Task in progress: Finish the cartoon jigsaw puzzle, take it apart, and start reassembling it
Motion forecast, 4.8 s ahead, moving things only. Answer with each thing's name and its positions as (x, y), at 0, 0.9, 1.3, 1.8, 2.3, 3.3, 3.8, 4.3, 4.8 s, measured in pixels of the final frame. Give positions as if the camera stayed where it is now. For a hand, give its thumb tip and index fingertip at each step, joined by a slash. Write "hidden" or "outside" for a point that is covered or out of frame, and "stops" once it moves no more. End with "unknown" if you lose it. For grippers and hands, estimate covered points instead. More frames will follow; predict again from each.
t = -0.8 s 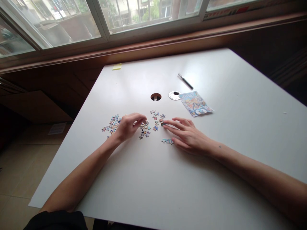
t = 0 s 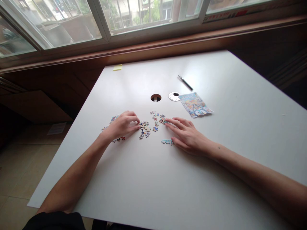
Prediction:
dark purple puzzle piece: hidden (145, 121) hidden hidden hidden (134, 119) stops
left hand: (139, 125)/(140, 124) (142, 121)/(145, 119) (149, 127)/(151, 125) (140, 121)/(144, 125) (135, 127)/(135, 128) (155, 140)/(154, 142) (158, 141)/(156, 142) (158, 143)/(158, 144) (159, 143)/(158, 145)
right hand: (174, 137)/(164, 126) (174, 137)/(164, 128) (174, 137)/(164, 128) (174, 137)/(165, 128) (174, 137)/(168, 132) (175, 142)/(169, 141) (174, 144)/(165, 143) (173, 144)/(165, 143) (173, 146)/(162, 141)

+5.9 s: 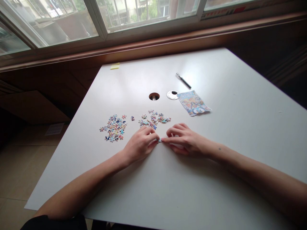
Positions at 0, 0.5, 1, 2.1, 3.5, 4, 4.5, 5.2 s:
black puzzle piece: hidden hidden hidden hidden (174, 138) (174, 138) (173, 135) (172, 131)
left hand: (157, 141)/(159, 141) (156, 144)/(158, 144) (151, 141)/(158, 142) (152, 143)/(159, 144) (145, 123)/(146, 123) (145, 125)/(145, 127) (140, 127)/(142, 129) (138, 130)/(140, 133)
right hand: (172, 146)/(162, 142) (172, 146)/(162, 141) (172, 145)/(162, 140) (172, 145)/(164, 139) (179, 126)/(172, 125) (175, 135)/(169, 136) (173, 139)/(170, 134) (181, 123)/(178, 121)

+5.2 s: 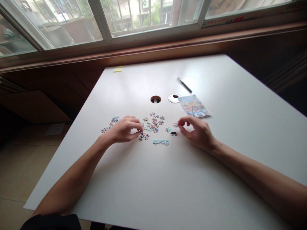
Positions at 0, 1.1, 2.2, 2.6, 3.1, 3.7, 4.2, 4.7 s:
left hand: (139, 132)/(142, 135) (137, 129)/(140, 132) (134, 124)/(136, 126) (134, 122)/(136, 121) (134, 127)/(139, 124) (139, 132)/(143, 132) (135, 128)/(141, 132) (136, 128)/(147, 127)
right hand: (182, 126)/(179, 124) (177, 129)/(168, 126) (176, 133)/(169, 129) stops

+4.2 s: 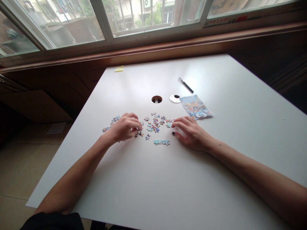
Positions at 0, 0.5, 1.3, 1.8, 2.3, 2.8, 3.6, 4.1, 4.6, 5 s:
left hand: (136, 128)/(142, 132) (137, 128)/(149, 127) (138, 125)/(146, 122) (146, 131)/(155, 125) (144, 129)/(152, 125) (143, 127)/(150, 126) (146, 130)/(154, 123) (154, 139)/(162, 131) (149, 134)/(153, 132) (134, 120)/(138, 121)
right hand: (177, 133)/(172, 128) (177, 133)/(172, 128) (177, 133)/(172, 128) (177, 133)/(172, 128) (177, 133)/(172, 128) (177, 133)/(172, 128) (177, 133)/(172, 128) (176, 132)/(171, 128) (175, 134)/(166, 129) (176, 134)/(169, 128)

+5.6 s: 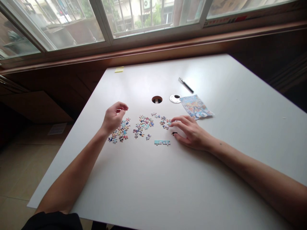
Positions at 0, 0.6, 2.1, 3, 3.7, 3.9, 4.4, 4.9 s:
light blue patterned puzzle piece: hidden hidden hidden (165, 133) (165, 134) (168, 138) stops
left hand: (125, 110)/(128, 109) (126, 136)/(130, 123) (139, 133)/(145, 126) (152, 140)/(162, 136) (156, 151)/(165, 149) (154, 149)/(162, 148) stops
right hand: (177, 134)/(171, 128) (176, 134)/(170, 128) (176, 134)/(171, 128) (179, 133)/(174, 134) (175, 139)/(168, 136) (174, 140)/(173, 141) (174, 139)/(172, 138) (174, 139)/(173, 138)

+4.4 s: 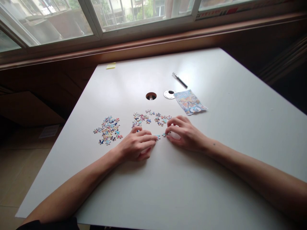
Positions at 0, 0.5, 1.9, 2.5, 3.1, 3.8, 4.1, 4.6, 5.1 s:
black puzzle piece: hidden hidden hidden hidden hidden (170, 130) (170, 131) (177, 125) (178, 125)
left hand: (149, 147)/(157, 146) (149, 147)/(156, 146) (149, 148)/(158, 145) (150, 147)/(158, 146) (150, 147)/(157, 146) (148, 151)/(144, 154) stops
right hand: (169, 135)/(167, 134) (169, 135)/(168, 134) (169, 137)/(164, 136) (175, 132)/(166, 136) (172, 135)/(164, 137) (177, 127)/(170, 129) (172, 129)/(164, 124) (178, 121)/(171, 116) (173, 125)/(169, 124)

